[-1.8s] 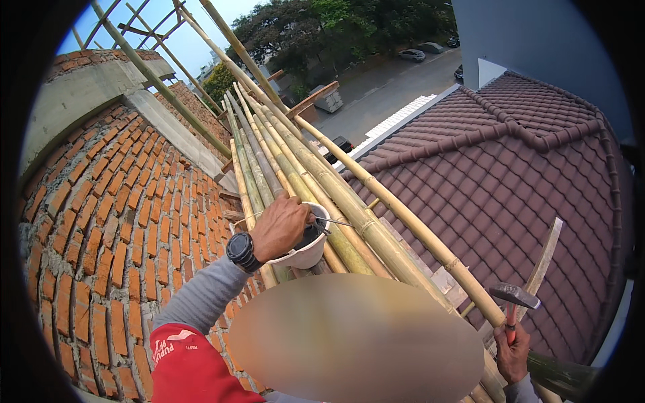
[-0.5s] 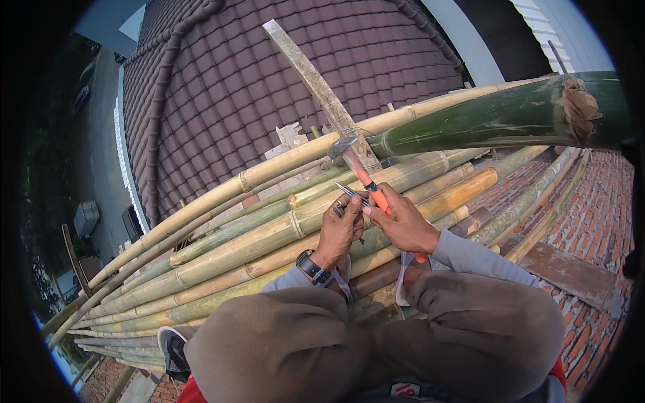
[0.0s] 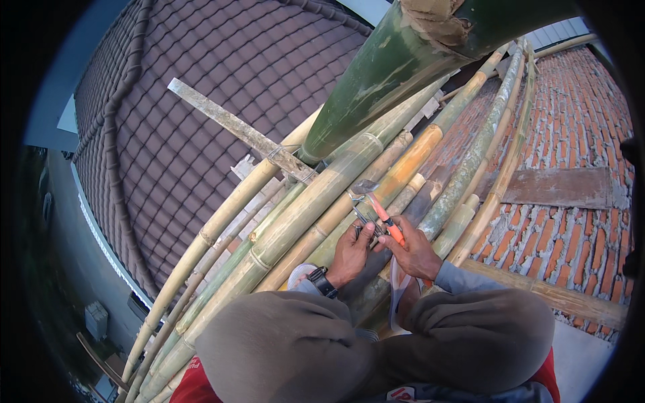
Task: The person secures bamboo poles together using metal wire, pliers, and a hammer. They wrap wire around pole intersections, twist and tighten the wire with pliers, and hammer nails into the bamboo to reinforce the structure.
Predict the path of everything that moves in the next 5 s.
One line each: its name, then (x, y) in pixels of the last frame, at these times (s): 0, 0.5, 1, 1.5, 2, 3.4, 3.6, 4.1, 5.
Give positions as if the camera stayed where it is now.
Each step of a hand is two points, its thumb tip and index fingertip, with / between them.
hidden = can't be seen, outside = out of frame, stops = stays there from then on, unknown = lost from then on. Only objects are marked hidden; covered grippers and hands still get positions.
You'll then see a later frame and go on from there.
hammer with orange handle: (379, 210) (366, 206) (361, 191) (391, 189) (371, 193) (413, 186) (374, 192) (416, 179) (420, 211)
bunch of metal nails: (363, 222) (342, 227) (300, 197) (318, 189) (320, 190) (282, 214) stops
left hand: (367, 221)/(375, 229) (353, 224)/(360, 229) (310, 190)/(302, 189) (324, 184)/(319, 178) (331, 190)/(325, 180) (285, 216)/(279, 215) stops
right hand: (382, 236)/(385, 226) (365, 235)/(371, 233) (371, 206)/(375, 198) (403, 211)/(406, 204) (399, 217)/(405, 215) (417, 207)/(423, 205) (402, 214)/(410, 212) (409, 209)/(414, 209) (431, 214)/(419, 210)

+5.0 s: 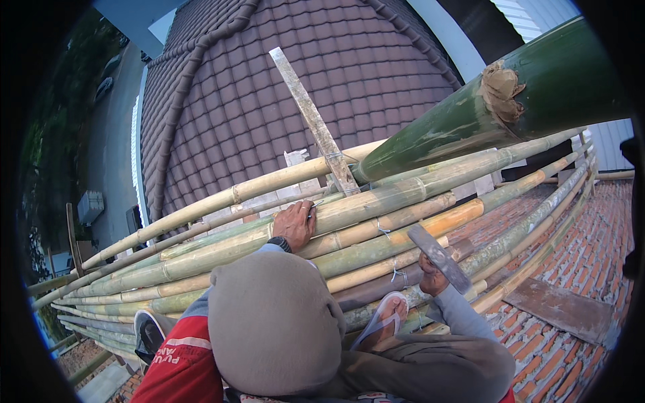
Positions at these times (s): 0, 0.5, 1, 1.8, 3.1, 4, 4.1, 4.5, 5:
hammer with orange handle: (431, 264) (381, 234) (441, 228) (437, 228) (395, 220) (435, 235) (441, 242) (464, 269) (409, 250)
bunch of metal nails: (311, 211) (311, 211) (312, 210) (310, 210) (371, 241) (360, 221) (361, 219) (366, 220) (364, 223)
left hand: (313, 212)/(308, 206) (313, 212)/(308, 207) (313, 211)/(308, 207) (312, 212)/(307, 207) (374, 236)/(379, 248) (371, 224)/(371, 220) stops
right hand: (439, 269)/(431, 263) (398, 249)/(409, 256) (430, 256)/(424, 257) (421, 252)/(418, 256) (391, 248)/(393, 251) (435, 267)/(438, 268) (439, 274)/(442, 271) (451, 292)/(453, 273) (417, 276)/(425, 272)

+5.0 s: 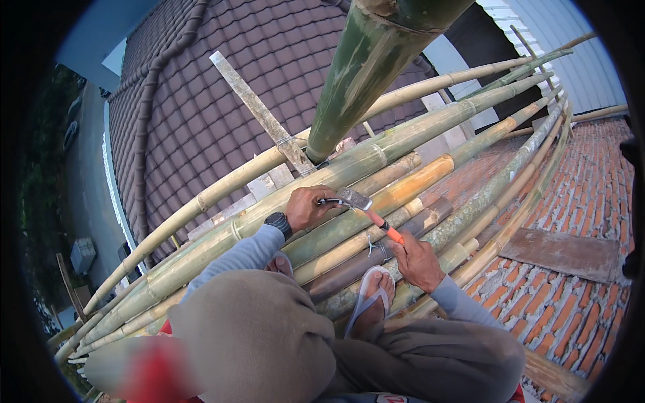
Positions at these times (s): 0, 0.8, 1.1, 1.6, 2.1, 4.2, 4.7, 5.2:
hammer with orange handle: (376, 219) (370, 217) (428, 258) (368, 215) (381, 206) (370, 220) (376, 209) (365, 219)
bunch of metal nails: (326, 201) (328, 198) (329, 198) (291, 180) (284, 170) (269, 180) (272, 180) (275, 181)
left hand: (336, 205)/(337, 199) (336, 206)/(337, 200) (335, 207)/(338, 199) (297, 180)/(303, 171) (281, 172)/(294, 176) (262, 166)/(274, 158) (265, 166)/(274, 175) (268, 164)/(279, 167)
right hand: (390, 244)/(398, 239) (392, 241)/(404, 240) (395, 247)/(406, 246) (387, 233)/(399, 235) (395, 234)/(403, 241) (375, 237)/(388, 240) (384, 230)/(394, 235) (377, 237)/(390, 242)

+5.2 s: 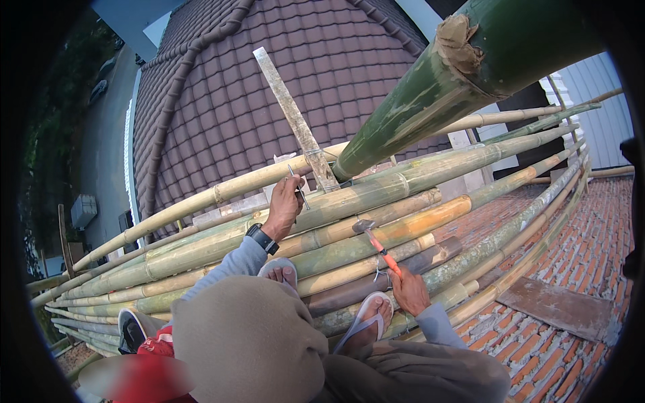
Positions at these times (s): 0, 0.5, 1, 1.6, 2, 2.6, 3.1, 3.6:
hammer with orange handle: (378, 245) (407, 216) (402, 233) (436, 263) (397, 263) (405, 251) (445, 291) (461, 332)
bunch of metal nails: (298, 190) (297, 189) (312, 197) (344, 222) (342, 214) (371, 222) (366, 234) (360, 234)
left hand: (295, 173)/(305, 177) (295, 173)/(300, 187) (321, 192)/(326, 193) (352, 225)/(360, 224) (354, 229)/(357, 222) (377, 232)/(378, 230) (368, 240)/(377, 240) (361, 241)/(374, 243)
right hand: (386, 265)/(397, 271) (415, 249)/(420, 258) (406, 268)/(409, 271) (426, 287)/(427, 294) (401, 282)/(407, 286) (405, 278)/(405, 289) (432, 313)/(432, 320) (429, 322)/(425, 324)

